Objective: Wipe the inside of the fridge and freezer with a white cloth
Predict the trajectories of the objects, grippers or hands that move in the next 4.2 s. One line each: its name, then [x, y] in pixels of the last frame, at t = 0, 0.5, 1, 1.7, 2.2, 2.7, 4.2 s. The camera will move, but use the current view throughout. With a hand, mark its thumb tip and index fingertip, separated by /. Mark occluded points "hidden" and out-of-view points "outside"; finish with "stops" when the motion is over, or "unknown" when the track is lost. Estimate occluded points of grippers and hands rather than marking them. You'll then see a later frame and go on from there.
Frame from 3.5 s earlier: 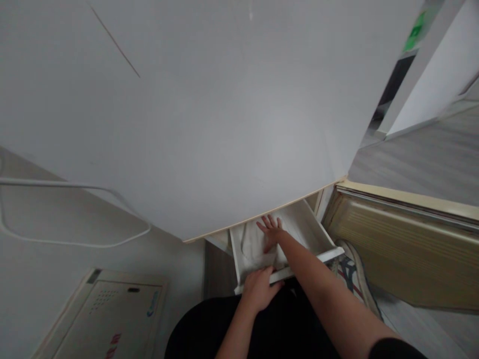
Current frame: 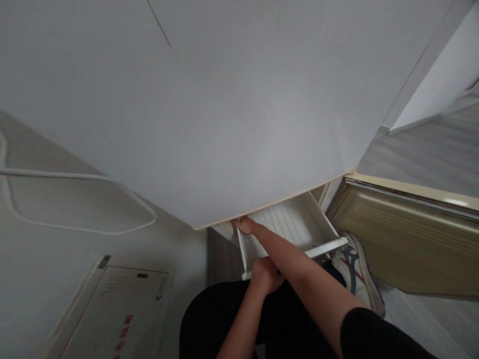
white cloth: hidden hidden [313, 234] [305, 215] [310, 203] [328, 216] [315, 221]
white plastic freezer drawer: [286, 231] [284, 230] [278, 230] [276, 233] [272, 235] [275, 233] [274, 232]
left hand: [283, 268]/[279, 265] [287, 270]/[282, 259] [278, 259]/[272, 253] [285, 263]/[275, 256] [284, 262]/[275, 256] [284, 263]/[276, 256] [270, 268]/[269, 254]

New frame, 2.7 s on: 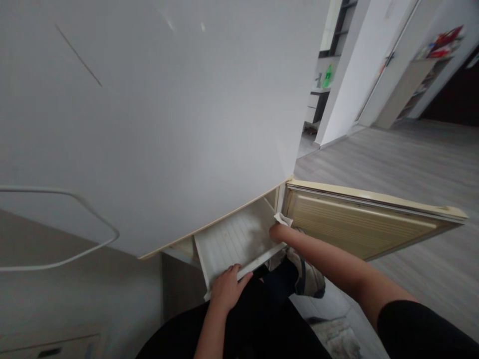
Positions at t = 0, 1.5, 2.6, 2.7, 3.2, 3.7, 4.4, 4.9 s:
white cloth: [283, 219] [273, 226] [265, 254] [283, 239] [283, 234] [270, 230] [259, 225] [252, 222]
white plastic freezer drawer: [238, 245] [237, 244] [238, 244] [238, 243] [239, 243] [236, 238] [239, 231] [236, 236]
left hand: [249, 273]/[241, 269] [235, 282]/[233, 269] [230, 271]/[220, 264] [237, 276]/[223, 266] [237, 280]/[231, 276] [233, 267]/[229, 262] [227, 260]/[226, 254] [245, 267]/[243, 256]
right hand: [272, 241]/[272, 240] [277, 231]/[280, 222] [278, 262]/[265, 256] [289, 250]/[280, 240] [289, 247]/[280, 235] [273, 247]/[265, 237] [224, 255]/[228, 256] [254, 223]/[257, 223]

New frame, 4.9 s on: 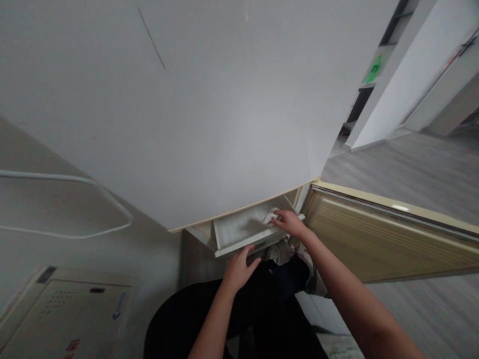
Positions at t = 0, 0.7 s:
white cloth: [269, 217] [288, 245]
left hand: [258, 260]/[257, 249] [263, 219]/[257, 215]
right hand: [272, 219]/[274, 220] [294, 258]/[287, 248]

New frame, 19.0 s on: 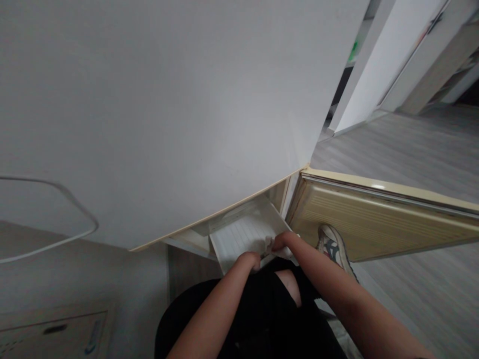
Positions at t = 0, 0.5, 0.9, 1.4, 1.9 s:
white cloth: [269, 245] [270, 237] [267, 214] [278, 205] [227, 239]
left hand: [267, 273]/[264, 267] [263, 271]/[260, 263] [256, 259]/[251, 250] [242, 233]/[240, 228] [247, 265]/[246, 255]
right hand: [273, 253]/[276, 248] [269, 240]/[271, 239] [268, 218]/[269, 221] [278, 206]/[276, 209] [238, 254]/[231, 240]

